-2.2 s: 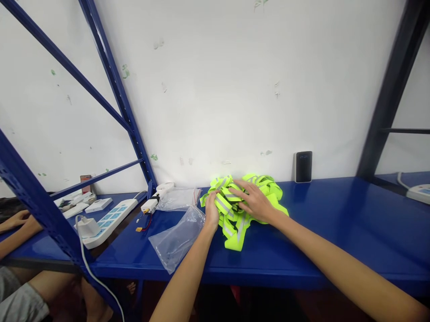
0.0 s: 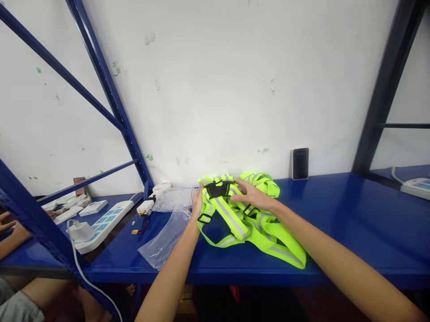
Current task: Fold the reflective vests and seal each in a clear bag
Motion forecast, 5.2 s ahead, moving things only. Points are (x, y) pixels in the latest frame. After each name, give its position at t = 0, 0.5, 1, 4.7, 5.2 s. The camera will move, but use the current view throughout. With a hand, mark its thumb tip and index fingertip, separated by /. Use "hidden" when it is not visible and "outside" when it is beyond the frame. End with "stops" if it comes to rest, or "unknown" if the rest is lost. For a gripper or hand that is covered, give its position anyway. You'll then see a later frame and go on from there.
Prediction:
right hand: (232, 199)/(228, 185) (233, 204)/(228, 192) (235, 195)/(237, 197) (232, 194)/(230, 181) (237, 187)/(234, 177)

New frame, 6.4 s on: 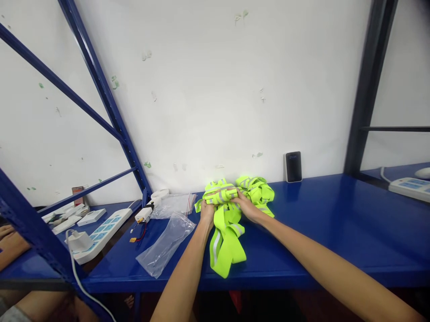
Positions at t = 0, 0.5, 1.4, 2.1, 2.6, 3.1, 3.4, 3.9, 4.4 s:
neon yellow reflective vest: (225, 215) (229, 213) (229, 213) (230, 216) (232, 207) (220, 209) (215, 209) (220, 194) (228, 193)
left hand: (220, 200)/(217, 196) (220, 201)/(218, 187) (223, 198)/(220, 189) (222, 197)/(221, 186) (235, 206)/(231, 193) (214, 199)/(221, 199) (207, 199)/(216, 202) (213, 202)/(229, 202) (225, 202)/(221, 196)
right hand: (230, 199)/(226, 190) (234, 195)/(232, 183) (234, 188)/(231, 189) (233, 199)/(229, 191) (238, 186)/(238, 179) (232, 204)/(221, 194) (229, 224)/(217, 199) (234, 188)/(231, 190) (239, 185)/(237, 190)

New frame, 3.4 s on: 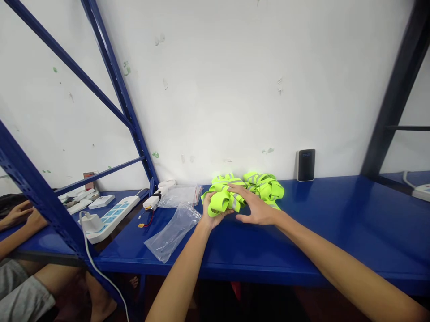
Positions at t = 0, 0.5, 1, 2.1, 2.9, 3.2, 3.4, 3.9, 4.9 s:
neon yellow reflective vest: (224, 201) (230, 186) (238, 186) (240, 203) (240, 213) (241, 213) (244, 214) (242, 217) (233, 196)
clear zip bag: (173, 233) (173, 233) (173, 233) (173, 233) (173, 233) (173, 233) (173, 233) (173, 233) (201, 215)
left hand: (216, 191)/(225, 194) (222, 193)/(239, 195) (235, 194)/(229, 188) (250, 219)/(241, 193) (246, 229)/(244, 219) (241, 227)/(241, 220) (244, 230)/(244, 222) (243, 228)/(243, 206) (216, 228)/(210, 197)
right hand: (238, 216)/(227, 190) (245, 181)/(242, 183) (250, 179)/(247, 184) (243, 190)/(246, 197) (239, 209)/(237, 205) (236, 227)/(231, 206) (239, 227)/(232, 208) (243, 222)/(236, 213) (234, 189)/(236, 185)

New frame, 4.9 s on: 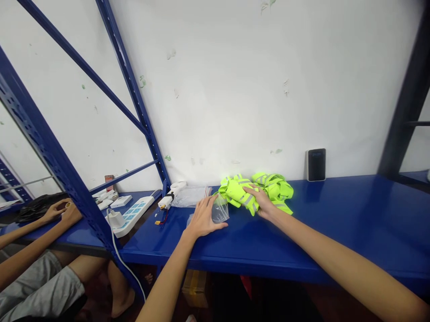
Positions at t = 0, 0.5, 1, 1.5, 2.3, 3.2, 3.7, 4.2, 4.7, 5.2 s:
neon yellow reflective vest: (242, 195) (240, 205) (239, 211) (235, 212) (235, 217) (220, 221) stops
clear zip bag: (212, 212) (211, 213) (213, 217) (215, 219) (218, 217) (224, 219) (222, 222) (225, 221) stops
left hand: (226, 225)/(220, 196) (229, 219)/(222, 195) (240, 226)/(230, 196) (236, 225)/(230, 200) (242, 230)/(238, 203) (232, 196)/(230, 195) (232, 202)/(230, 206) (235, 202)/(234, 212) (235, 203)/(235, 211) (232, 201)/(232, 201)
right hand: (243, 188)/(244, 184) (239, 197)/(243, 194) (236, 203)/(237, 199) (240, 207)/(238, 197) (235, 209)/(236, 214) (243, 195)/(242, 202) (236, 211)/(236, 208) (238, 203)/(238, 206) (242, 199)/(243, 203) (238, 201)/(240, 206)

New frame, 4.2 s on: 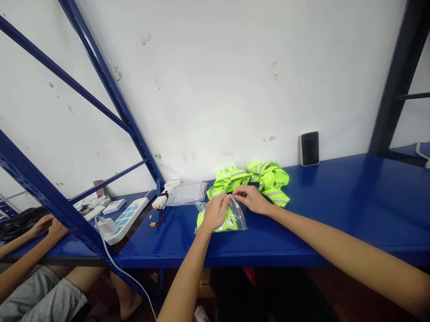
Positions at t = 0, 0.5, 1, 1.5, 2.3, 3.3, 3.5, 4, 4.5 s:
neon yellow reflective vest: (218, 219) (219, 219) (218, 219) (223, 219) (226, 218) stops
left hand: (229, 196)/(229, 206) (229, 197)/(230, 205) (227, 195)/(227, 195) (233, 188)/(232, 195) (230, 189)/(232, 196) (230, 192)/(232, 194) (230, 193)/(232, 194) (232, 194)/(232, 197) (233, 196)/(233, 199)

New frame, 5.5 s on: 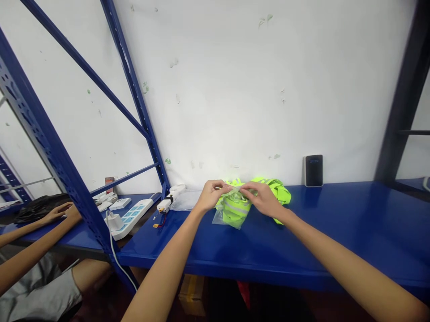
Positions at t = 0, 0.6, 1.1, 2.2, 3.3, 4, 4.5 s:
neon yellow reflective vest: (234, 207) (237, 213) (232, 214) (231, 215) (261, 252) (294, 247) (321, 219)
clear zip bag: (232, 207) (235, 211) (231, 212) (231, 213) (262, 250) (293, 244) (320, 216)
left hand: (233, 187)/(232, 190) (235, 194)/(234, 196) (227, 198)/(230, 198) (233, 199)/(234, 200) (264, 256)/(247, 250) (283, 231)/(278, 230) (237, 200)/(241, 201)
right hand: (243, 190)/(240, 192) (243, 196)/(237, 192) (239, 196)/(237, 201) (238, 198)/(237, 200) (270, 249)/(292, 257) (309, 226)/(331, 241) (331, 183)/(342, 189)

